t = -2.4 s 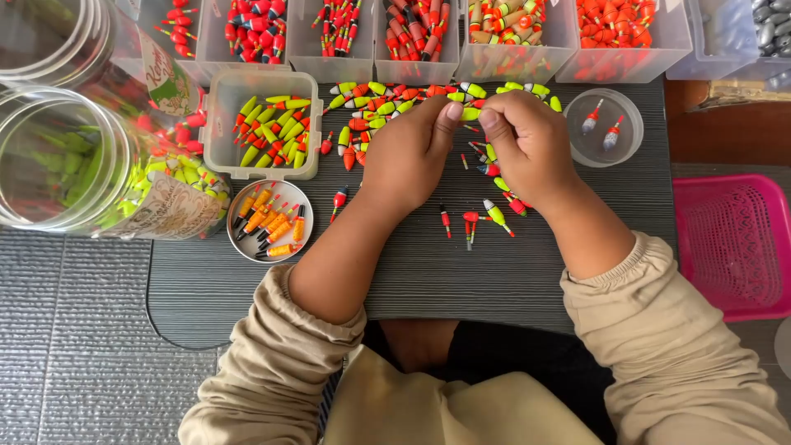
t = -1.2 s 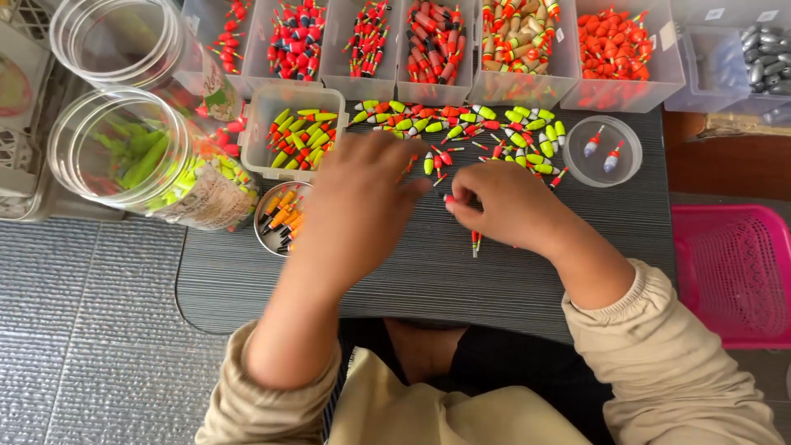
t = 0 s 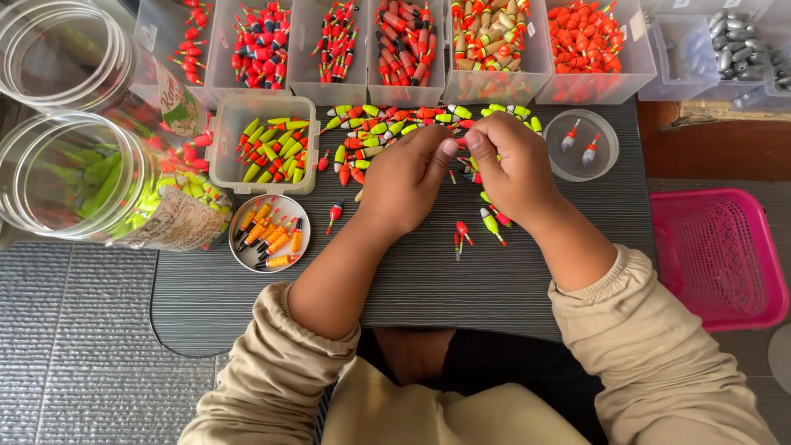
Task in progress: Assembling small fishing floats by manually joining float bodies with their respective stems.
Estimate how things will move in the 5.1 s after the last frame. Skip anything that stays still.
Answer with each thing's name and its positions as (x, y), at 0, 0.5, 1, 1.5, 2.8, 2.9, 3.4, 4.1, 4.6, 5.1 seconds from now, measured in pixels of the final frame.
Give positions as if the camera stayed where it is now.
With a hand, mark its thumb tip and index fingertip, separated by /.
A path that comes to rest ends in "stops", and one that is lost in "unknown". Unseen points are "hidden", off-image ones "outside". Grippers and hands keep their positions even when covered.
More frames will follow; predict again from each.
yellow and white float: hidden (371, 223) (368, 225) (451, 140) (442, 140) (440, 140) (154, 159) hidden hidden hidden
yellow and white float with red tip: (491, 224) (491, 224) (491, 224) (491, 224) (491, 224) (491, 224) (491, 224) (472, 186) (459, 158) (471, 146)
left hand: (450, 143)/(456, 143) (357, 70)/(361, 82) (338, 71)/(324, 57) (426, 127)/(444, 164) (434, 141)/(437, 138) (438, 145)/(437, 133) (166, 177)/(134, 171) (464, 161)/(454, 145) (463, 149)/(455, 149) (470, 157)/(468, 143)
right hand: (474, 129)/(473, 144) (460, 139)/(457, 143) (392, 226)/(359, 233) (459, 136)/(456, 130) (460, 134)/(453, 156) (461, 130)/(455, 153) (472, 205)/(489, 200) (472, 182)/(470, 161) (477, 149)/(469, 169) (496, 138)/(487, 163)

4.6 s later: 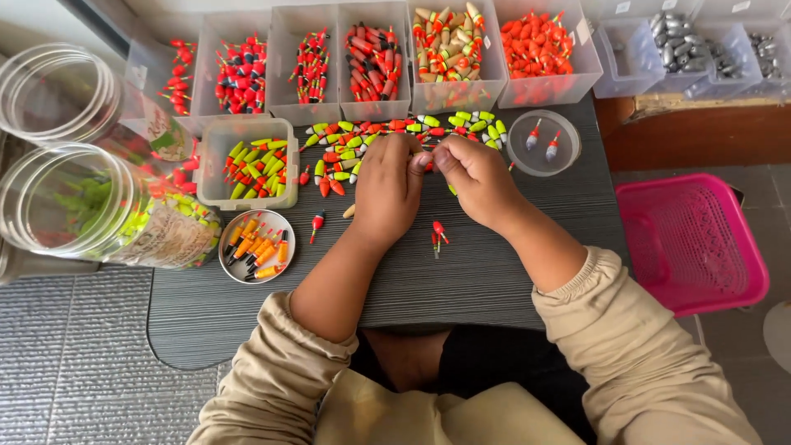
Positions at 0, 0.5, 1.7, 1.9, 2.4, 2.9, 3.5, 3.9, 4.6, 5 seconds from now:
yellow and white float: hidden hidden hidden hidden (411, 125) (410, 129) (408, 130) (412, 134) (170, 166) hidden
left hand: (425, 151)/(418, 153) (432, 158)/(430, 146) (35, 193)/(20, 193) (185, 189)/(171, 176) (404, 133)/(408, 143) (401, 137)/(404, 135) (405, 133)/(407, 124) (404, 133)/(405, 131) (153, 179)/(142, 168) outside
right hand: (440, 151)/(436, 171) (455, 140)/(452, 164) (346, 159)/(329, 150) (355, 158)/(337, 148) (417, 130)/(410, 118) (420, 120)/(422, 132) (420, 121)/(425, 140) (421, 121)/(420, 143) (392, 178)/(377, 163) (368, 174)/(373, 163)

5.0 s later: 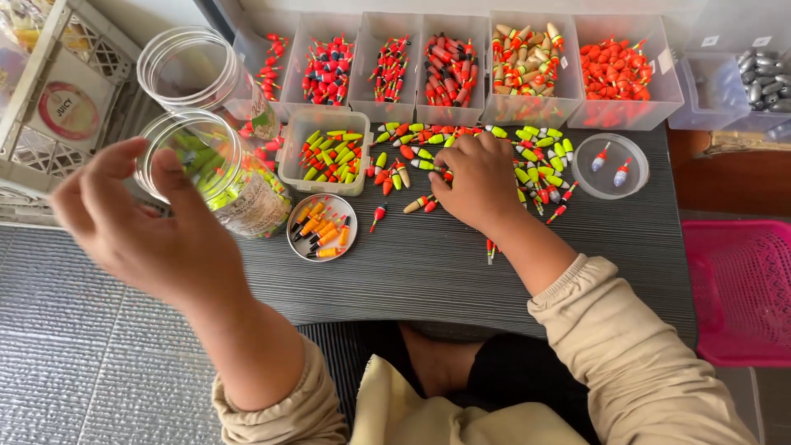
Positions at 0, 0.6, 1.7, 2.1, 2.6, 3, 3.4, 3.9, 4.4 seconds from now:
yellow float with red tip: hidden hidden (471, 145) (470, 143) (196, 137) hidden hidden hidden hidden
left hand: (154, 144)/(137, 144) (459, 131)/(459, 138) (458, 134)/(463, 142) (459, 130)/(466, 145) (184, 139)/(173, 156) (428, 137)/(416, 104) (484, 122)/(482, 136) (467, 117)/(479, 144) (466, 117)/(478, 137)
right hand: (435, 176)/(441, 166) (466, 147)/(469, 145) (484, 136)/(483, 152) (483, 136)/(481, 153) (445, 185)/(437, 182) (484, 135)/(484, 130) (498, 128)/(496, 126) (508, 128)/(504, 143) (509, 129)/(500, 145)

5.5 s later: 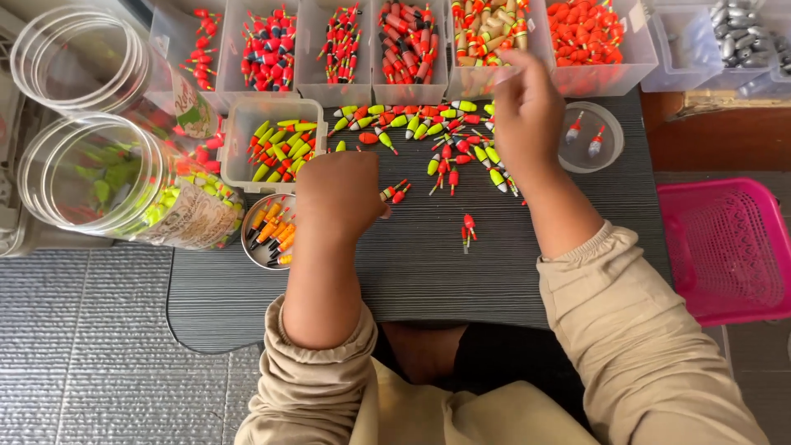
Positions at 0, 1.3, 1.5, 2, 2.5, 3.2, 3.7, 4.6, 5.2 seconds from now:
tan float with striped end: (386, 194) (432, 120) (435, 117) (439, 114) hidden hidden hidden hidden hidden
left hand: (386, 212)/(367, 183) (443, 121)/(439, 115) (448, 119)/(442, 108) (442, 115)/(439, 107) (414, 121)/(412, 109) (398, 145)/(410, 119) (407, 136)/(410, 131) (417, 103)/(423, 113) (423, 104)/(429, 117)
right hand: (504, 74)/(499, 58) (457, 107)/(455, 133) (466, 103)/(458, 129) (460, 104)/(454, 127) (510, 68)/(522, 27) (434, 130)/(434, 109) (428, 138)/(436, 125) (435, 114)/(440, 106) (435, 112)/(444, 115)

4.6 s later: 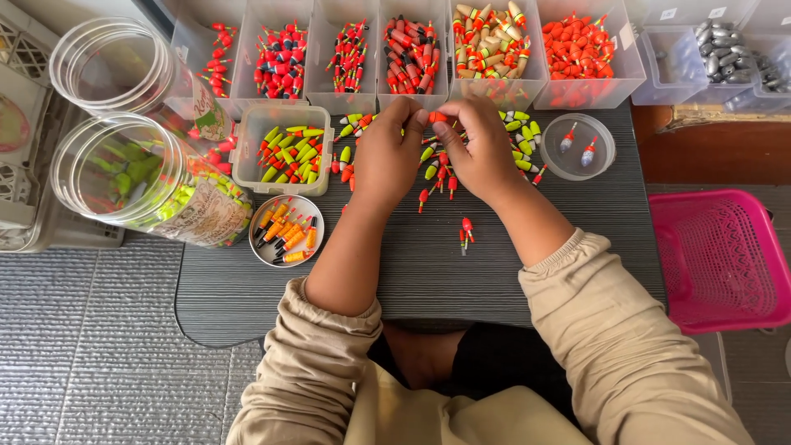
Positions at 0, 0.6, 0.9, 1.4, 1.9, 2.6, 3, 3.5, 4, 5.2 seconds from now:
left hand: (418, 110)/(424, 119) (423, 110)/(429, 123) (404, 134)/(415, 114) (392, 149)/(401, 128) (409, 109)/(410, 124) (415, 107)/(415, 131) (418, 105)/(415, 133) (382, 146)/(395, 129) (428, 108)/(430, 102) (430, 112)/(435, 107)
right hand: (435, 120)/(440, 113) (434, 118)/(443, 121) (565, 48)/(600, 29) (419, 128)/(420, 121) (416, 121)/(418, 105) (428, 118)/(432, 131) (428, 114)/(428, 119) (588, 46)/(620, 23) (457, 106)/(447, 98) (446, 112)/(443, 115)

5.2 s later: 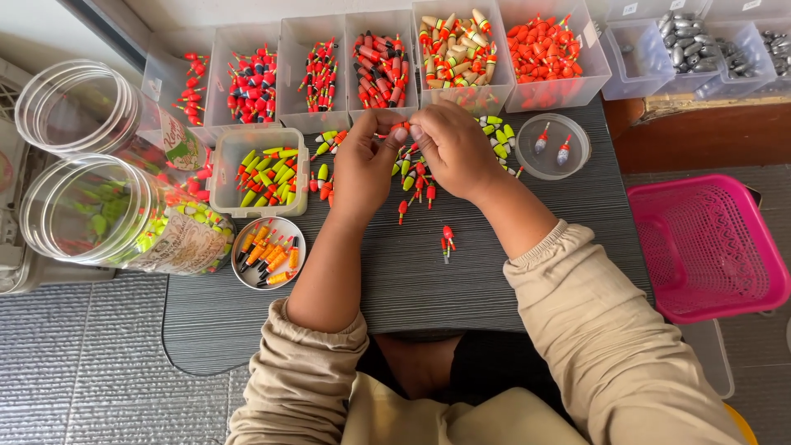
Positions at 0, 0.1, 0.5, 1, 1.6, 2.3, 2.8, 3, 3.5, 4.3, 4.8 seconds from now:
round orange-red float: (400, 132) (406, 127) (407, 133) (488, 50) hidden hidden hidden hidden hidden hidden hidden
yellow and white float: hidden hidden hidden hidden hidden (412, 136) (408, 131) (405, 131) (59, 196) hidden hidden
left hand: (398, 128)/(403, 123) (391, 121)/(401, 118) (390, 124)/(407, 137) (400, 149)/(387, 151) (391, 162)/(383, 153) (397, 140)/(405, 146) (392, 133)/(404, 147) (390, 131)/(401, 148) (41, 208)/(43, 243) (394, 139)/(388, 131) (397, 141)/(388, 136)
right hand: (413, 127)/(411, 130) (411, 127)/(411, 128) (415, 128)/(416, 134) (503, 62)/(491, 67) (421, 125)/(421, 110) (414, 122)/(418, 131) (417, 123)/(418, 135) (410, 130)/(416, 134) (399, 159)/(402, 159) (397, 127)/(400, 126) (397, 125)/(404, 138)

